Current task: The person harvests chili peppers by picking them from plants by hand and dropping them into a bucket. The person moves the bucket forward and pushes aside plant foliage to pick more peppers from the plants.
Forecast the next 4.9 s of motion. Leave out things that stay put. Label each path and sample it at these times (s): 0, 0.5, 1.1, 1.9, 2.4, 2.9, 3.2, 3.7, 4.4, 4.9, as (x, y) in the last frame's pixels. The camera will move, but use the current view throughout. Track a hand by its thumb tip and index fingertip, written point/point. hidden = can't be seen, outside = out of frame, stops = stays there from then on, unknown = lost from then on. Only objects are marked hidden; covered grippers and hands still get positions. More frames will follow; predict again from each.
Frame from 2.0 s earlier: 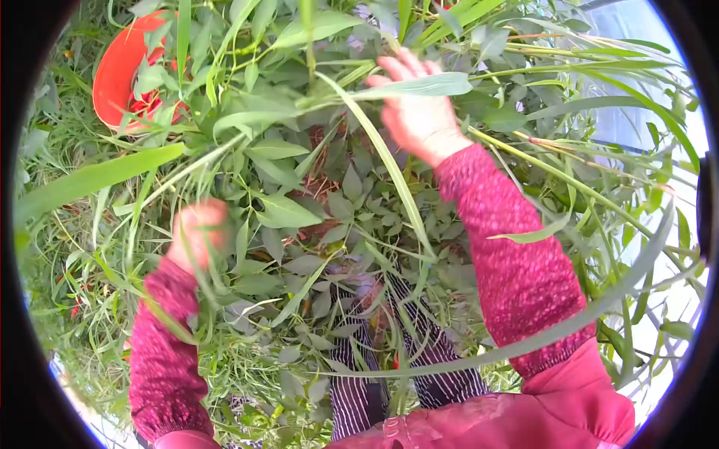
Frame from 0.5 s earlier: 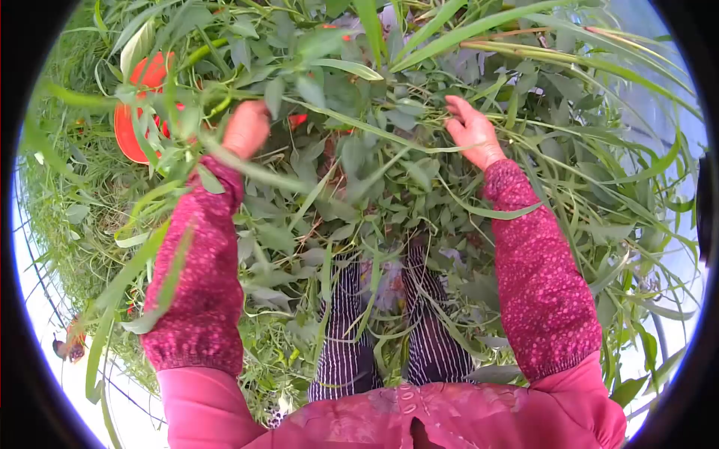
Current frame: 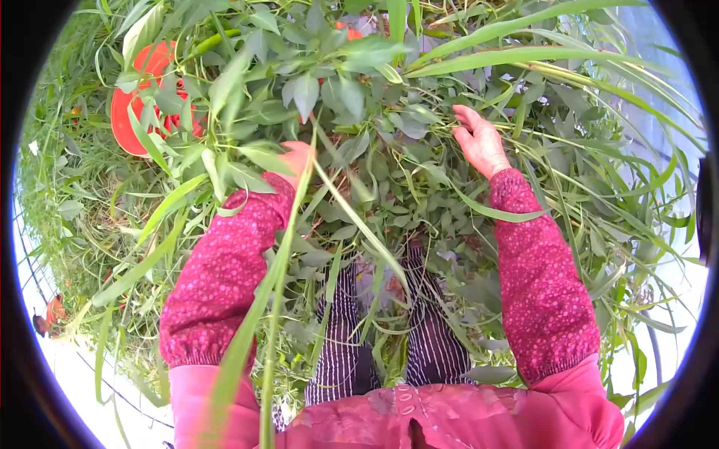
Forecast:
bunch of long grass stalks: (539, 67) (539, 67) (539, 67) (539, 67) (536, 69) (515, 137) (500, 165) (508, 170) (507, 147) (478, 77)
left hand: (296, 150)/(298, 150) (299, 100)/(288, 101) (261, 184)/(257, 178) (265, 286)/(270, 283) (399, 77)/(416, 54) (259, 115)/(263, 101) (256, 148)/(267, 119) (260, 155)/(269, 129) (252, 162)/(266, 129) (243, 179)/(264, 140)
right hand: (458, 130)/(456, 109) (455, 132)/(454, 113) (451, 132)/(448, 114) (457, 143)/(448, 123) (408, 125)/(399, 111) (469, 145)/(465, 120) (458, 185)/(455, 160) (466, 183)/(453, 159) (467, 170)/(459, 145) (356, 62)/(355, 64)

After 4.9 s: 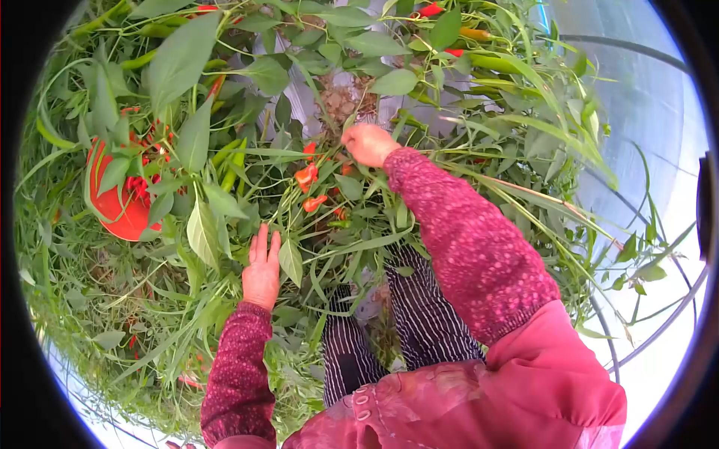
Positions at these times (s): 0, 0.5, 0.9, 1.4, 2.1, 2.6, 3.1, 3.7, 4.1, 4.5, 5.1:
bunch of long grass stalks: (483, 180) (483, 180) (483, 180) (483, 180) (483, 180) (483, 180) (509, 197) (445, 219) (455, 232) (457, 238) hidden
left hand: (264, 268)/(275, 233) (268, 268)/(274, 230) (270, 266)/(274, 230) (272, 268)/(277, 233) (272, 261)/(276, 231) (272, 257)/(277, 229) (274, 256)/(277, 228) (277, 254)/(282, 226) (284, 233)/(289, 205) (464, 179)/(461, 176) (432, 215)/(436, 215)
right hand: (349, 147)/(346, 142) (356, 197)/(350, 186) (355, 183)/(343, 178) (353, 172)/(346, 166) (317, 165)/(333, 160) (318, 171)/(331, 167) (407, 136)/(410, 133) (463, 207)/(463, 205) (448, 206)/(446, 195) (436, 217)/(434, 206) (489, 187)/(486, 187)

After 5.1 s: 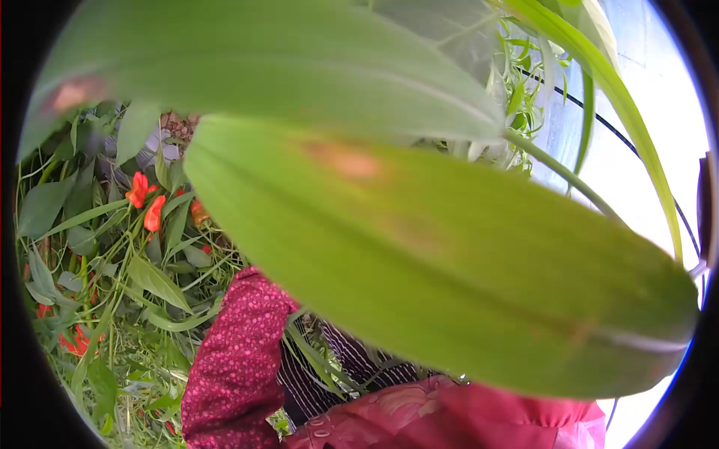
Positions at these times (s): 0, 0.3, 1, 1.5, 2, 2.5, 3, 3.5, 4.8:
bunch of long grass stalks: hidden hidden (358, 249) (357, 250) (356, 250) (352, 250) (364, 242) (322, 261) (322, 261)
bunch of red chili peppers: hidden hidden hidden hidden hidden hidden (463, 168) (270, 178) (332, 62)
left hand: (320, 232)/(328, 227) (320, 229)/(327, 223) (325, 224)/(328, 217) (326, 222)/(330, 215) (324, 223)/(329, 215) (323, 224)/(325, 218) (332, 206)/(334, 188) (235, 176)/(193, 142) (119, 246)/(110, 232)
right hand: (405, 148)/(401, 149) (401, 146)/(398, 149) (412, 108)/(406, 107) (409, 90)/(409, 86) (405, 96)/(406, 90) (408, 106)/(410, 99) (436, 139)/(437, 132) (322, 209)/(303, 177) outside

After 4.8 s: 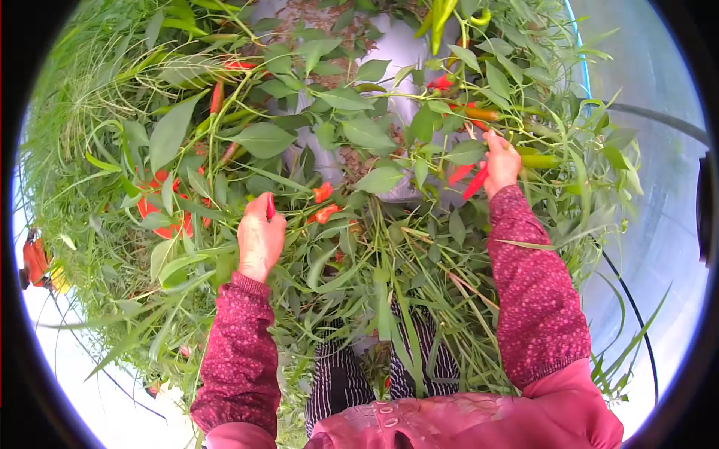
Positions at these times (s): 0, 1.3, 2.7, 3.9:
bunch of red chili peppers: (472, 180) (489, 217) (469, 254) hidden
left hand: (276, 212)/(273, 199) (268, 268)/(265, 245) (271, 268)/(268, 253) (489, 47)/(483, 48)
right hand: (491, 130)/(486, 136) (508, 177)/(499, 180) (472, 216)/(464, 220) (472, 170)/(470, 168)

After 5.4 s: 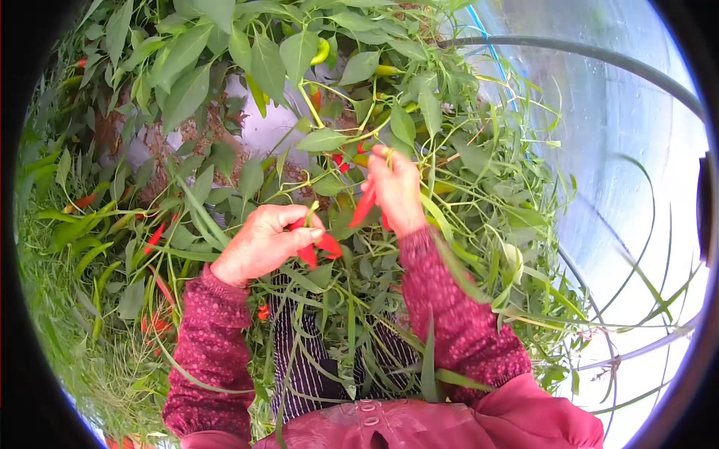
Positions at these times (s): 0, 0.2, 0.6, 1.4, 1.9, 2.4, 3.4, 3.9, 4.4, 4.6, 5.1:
bunch of red chili peppers: (365, 204) (360, 191) (369, 188) (365, 240) (361, 233) (333, 257) outside hidden hidden hidden hidden
handful of red chili peppers: (316, 244) (328, 246) (322, 250) (318, 265) (317, 264) (282, 271) outside hidden hidden hidden hidden
left hand: (314, 232)/(315, 234) (333, 240)/(332, 243) (324, 244)/(325, 246) (310, 246)/(312, 250) (311, 248)/(313, 252) (261, 231)/(275, 234) (166, 436)/(157, 430) (190, 360)/(183, 358) (268, 236)/(270, 221) (373, 175)/(391, 150) (384, 193)/(402, 170)
right hand: (370, 161)/(366, 159) (371, 142)/(368, 153) (377, 140)/(381, 146) (362, 203)/(357, 187) (362, 195)/(369, 189) (332, 210)/(336, 201) (158, 443)/(156, 438) (193, 388)/(191, 383) (418, 138)/(418, 126) (419, 182)/(411, 159) (425, 120)/(421, 118)

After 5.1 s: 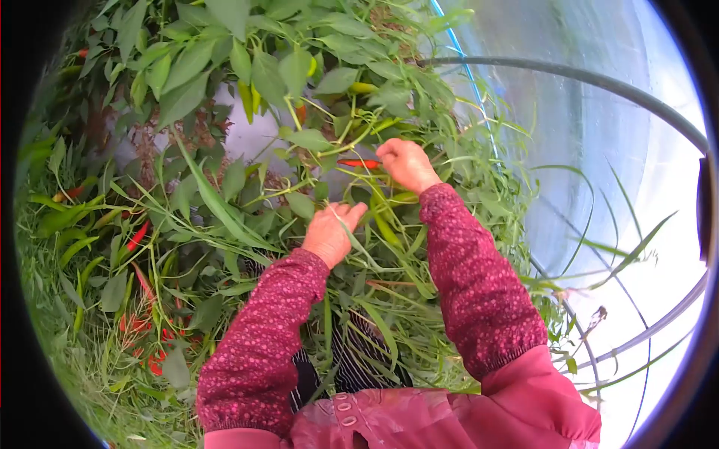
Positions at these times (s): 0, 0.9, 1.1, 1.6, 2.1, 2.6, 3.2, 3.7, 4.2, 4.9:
long red chili peppers: (138, 235) (138, 235) (138, 235) (145, 232) (112, 245) (164, 211) (150, 221) (146, 264) (142, 268) (133, 250)
left hand: (343, 229)/(359, 207) (211, 241)/(211, 229) (165, 250)/(167, 238) (144, 236)/(136, 228) (118, 258)/(115, 259) (160, 226)/(161, 225) (151, 234)/(147, 234) (138, 284)/(133, 275) (139, 284)/(133, 276) (159, 283)/(151, 269)
right hand: (383, 158)/(379, 155) (303, 109)/(313, 101) (289, 130)/(301, 114) (300, 130)/(297, 126) (300, 127)/(298, 123) (299, 124)/(296, 122) (299, 124)/(297, 121) (317, 132)/(315, 124) (301, 158)/(307, 153) (121, 270)/(130, 245)

